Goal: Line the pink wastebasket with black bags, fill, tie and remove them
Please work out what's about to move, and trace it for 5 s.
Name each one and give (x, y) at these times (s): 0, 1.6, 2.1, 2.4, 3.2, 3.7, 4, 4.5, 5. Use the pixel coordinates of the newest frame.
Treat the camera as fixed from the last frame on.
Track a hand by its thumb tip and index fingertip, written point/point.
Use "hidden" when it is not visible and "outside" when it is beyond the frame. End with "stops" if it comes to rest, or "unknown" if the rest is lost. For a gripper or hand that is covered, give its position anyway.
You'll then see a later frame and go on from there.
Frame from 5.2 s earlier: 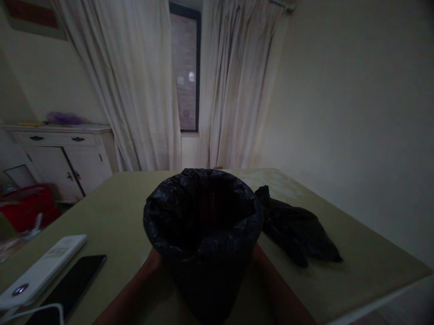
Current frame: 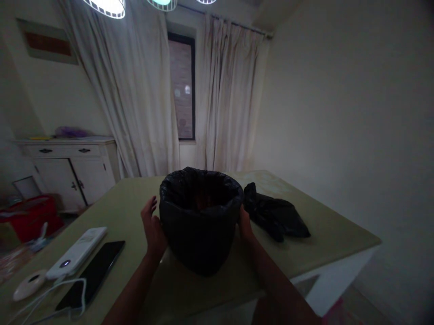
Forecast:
black plastic bag: (201, 219) (201, 182) (136, 142) (115, 175) (91, 193) (134, 204) stops
black plastic bag: (277, 216) (277, 216) (277, 216) (277, 216) (277, 216) (277, 216) (272, 217) (283, 137) (228, 210)
pink plastic wastebasket: hidden (207, 218) (207, 218) (207, 218) (207, 218) (207, 218) (212, 218) (219, 220) (221, 242)
right hand: (240, 201)/(230, 208) (203, 92)/(201, 100) (173, 107)/(171, 90) (144, 141)/(147, 135) (172, 154)/(172, 144) (257, 202)/(260, 196) (272, 201)/(269, 202) (298, 88)/(289, 82) (209, 161)/(212, 171)

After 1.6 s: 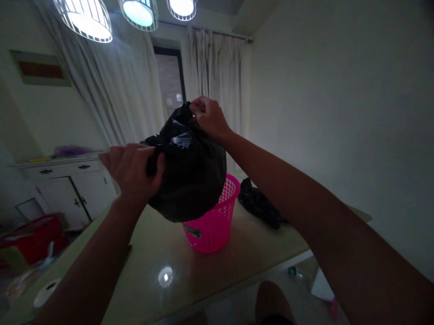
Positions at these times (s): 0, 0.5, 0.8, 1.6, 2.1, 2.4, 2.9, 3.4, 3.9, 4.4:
black plastic bag: (184, 170) (134, 148) (119, 179) (100, 197) (138, 202) stops
black plastic bag: (259, 204) (259, 204) (259, 204) (259, 204) (259, 204) (255, 199) (261, 131) (212, 192) stops
pink plastic wastebasket: (212, 221) (212, 221) (212, 221) (212, 221) (212, 221) (207, 210) (214, 210) (214, 225) stops
left hand: (164, 158)/(155, 155) (105, 148)/(101, 149) (73, 169)/(67, 165) (113, 190)/(119, 186) (149, 186)/(151, 184) (182, 187)/(178, 178) (185, 189)/(184, 182) (203, 179)/(200, 180) (193, 182)/(191, 180) (203, 182)/(200, 193)
right hand: (188, 100)/(187, 107) (163, 116)/(160, 102) (141, 149)/(143, 143) (168, 158)/(167, 149) (253, 194)/(255, 189) (267, 192)/(264, 193) (270, 88)/(262, 83) (201, 160)/(205, 168) (212, 184)/(208, 182) (220, 176)/(211, 178)

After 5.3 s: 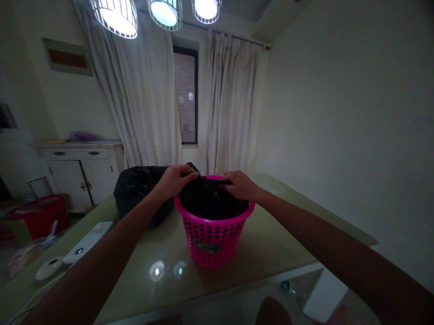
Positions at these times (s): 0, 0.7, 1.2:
black plastic bag: (213, 197) (212, 195) (209, 188)
left hand: (201, 175)/(196, 179) (200, 175)/(197, 178) (170, 165)/(168, 168)
right hand: (219, 186)/(216, 187) (212, 185)/(210, 174) (223, 176)/(223, 180)

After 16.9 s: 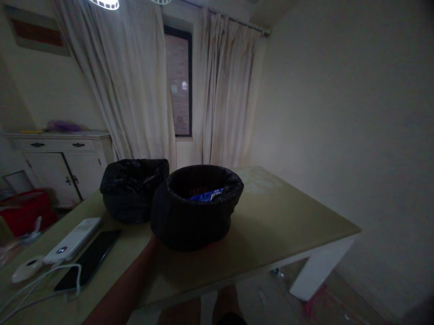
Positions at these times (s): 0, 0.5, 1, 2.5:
black plastic bag: hidden (197, 207) (202, 199) (206, 192)

